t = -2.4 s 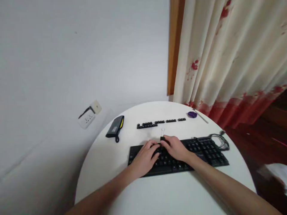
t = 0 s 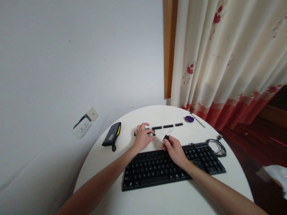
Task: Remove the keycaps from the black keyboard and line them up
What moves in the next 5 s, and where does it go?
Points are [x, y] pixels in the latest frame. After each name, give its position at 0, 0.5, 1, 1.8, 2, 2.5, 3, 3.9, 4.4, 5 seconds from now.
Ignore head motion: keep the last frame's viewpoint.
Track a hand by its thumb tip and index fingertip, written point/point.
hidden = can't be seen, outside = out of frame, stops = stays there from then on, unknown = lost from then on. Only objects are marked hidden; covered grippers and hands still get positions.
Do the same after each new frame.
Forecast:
black wire keycap puller: [166, 137] [166, 138] [165, 139] [172, 132] [172, 132] [172, 138] [167, 146] [164, 145] stops
left hand: [155, 137]/[154, 134] [160, 135]/[158, 130] [158, 133]/[156, 123] [131, 133]/[132, 128] [136, 145]/[139, 145] [157, 152]/[158, 157] [158, 152]/[162, 154] [163, 159]/[161, 158] [162, 156]/[163, 155] [161, 156]/[164, 153]
right hand: [164, 138]/[163, 145] [163, 140]/[162, 146] [163, 140]/[162, 146] [169, 133]/[168, 139] [170, 133]/[170, 137] [169, 140]/[170, 145] [165, 148]/[167, 153] [164, 149]/[164, 153] stops

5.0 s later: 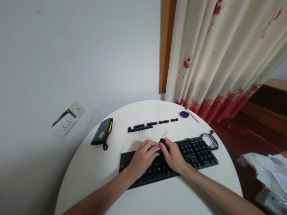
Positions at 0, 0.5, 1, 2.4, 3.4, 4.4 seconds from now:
black wire keycap puller: [162, 140] [163, 139] [172, 134] [172, 133] [165, 147] [165, 139]
black keycap: hidden [160, 155] [155, 129] [151, 126] [155, 126] [155, 126]
left hand: [158, 153]/[161, 150] [160, 156]/[161, 153] [157, 131]/[157, 130] [154, 128]/[155, 124] [163, 154]/[165, 153] [164, 154]/[161, 154]
right hand: [161, 144]/[162, 149] [161, 143]/[162, 149] [170, 135]/[168, 141] [171, 135]/[171, 141] [163, 149]/[163, 154] [164, 142]/[167, 148]

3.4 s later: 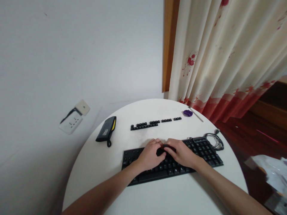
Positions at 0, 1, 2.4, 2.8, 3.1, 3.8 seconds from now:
black wire keycap puller: [167, 146] [167, 138] [170, 137] [171, 137] [171, 136] [181, 127]
black keycap: hidden hidden hidden hidden [166, 150] [162, 130]
left hand: [165, 152]/[167, 152] [166, 153]/[163, 152] [165, 151]/[169, 148] [166, 153]/[168, 149] [166, 151]/[168, 148] [164, 132]/[163, 131]
right hand: [165, 148]/[165, 152] [166, 141]/[168, 146] [168, 141]/[168, 145] [168, 140]/[169, 145] [170, 138]/[169, 144] [180, 127]/[177, 133]

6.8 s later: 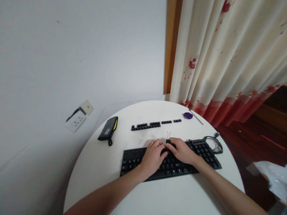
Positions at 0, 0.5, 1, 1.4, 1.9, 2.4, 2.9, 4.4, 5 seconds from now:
black wire keycap puller: [168, 141] [168, 139] [168, 139] [170, 137] [170, 138] [169, 138] [181, 129] [180, 129] [176, 134]
black keycap: hidden hidden hidden hidden hidden [165, 151] [160, 138] [161, 125] [162, 125]
left hand: [167, 153]/[168, 151] [167, 153]/[168, 151] [166, 152]/[166, 151] [164, 151]/[166, 144] [166, 151]/[169, 148] [166, 152]/[167, 149] [162, 141]/[161, 138] [162, 127]/[160, 119] [168, 148]/[170, 147]
right hand: [166, 144]/[168, 149] [165, 142]/[167, 148] [166, 141]/[167, 148] [166, 140]/[166, 146] [167, 140]/[167, 147] [165, 140]/[167, 148] [177, 129]/[175, 136] [176, 130]/[174, 137] [174, 136]/[175, 142]

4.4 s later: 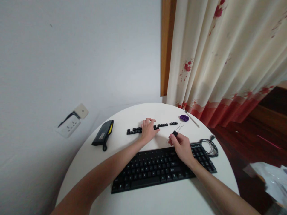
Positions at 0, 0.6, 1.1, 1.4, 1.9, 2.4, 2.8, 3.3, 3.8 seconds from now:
black wire keycap puller: [175, 133] [171, 138] [169, 147] [167, 142] [169, 151] [168, 143] [168, 140] stops
left hand: [159, 130]/[156, 121] [163, 152]/[165, 151] [167, 156]/[165, 155] [168, 157]/[166, 155] [168, 157]/[166, 155] [168, 157]/[165, 156] [167, 155]/[167, 152] [163, 151]/[167, 147] [167, 155]/[170, 151]
right hand: [171, 134]/[169, 141] [168, 140]/[170, 146] [166, 151]/[167, 156] [165, 145]/[167, 151] [167, 155]/[171, 160] [165, 145]/[167, 152] [165, 142]/[167, 150] [166, 139]/[164, 146] [165, 139]/[166, 149]

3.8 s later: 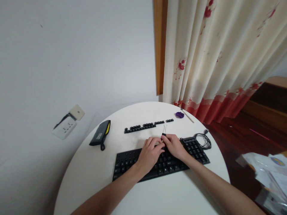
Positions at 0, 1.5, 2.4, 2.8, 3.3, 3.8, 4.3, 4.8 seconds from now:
black wire keycap puller: [164, 135] [174, 126] [172, 128] [175, 127] stops
black keycap: [162, 148] [157, 125] stops
left hand: [163, 150]/[166, 146] [159, 127]/[156, 119] [159, 140]/[161, 136] [172, 155]/[171, 148] [173, 150]/[172, 148] [175, 151]/[174, 149] [175, 148]/[173, 145] [174, 151]/[173, 149]
right hand: [161, 136]/[163, 145] [172, 125]/[167, 130] [169, 130]/[168, 135] [172, 127]/[173, 132] stops

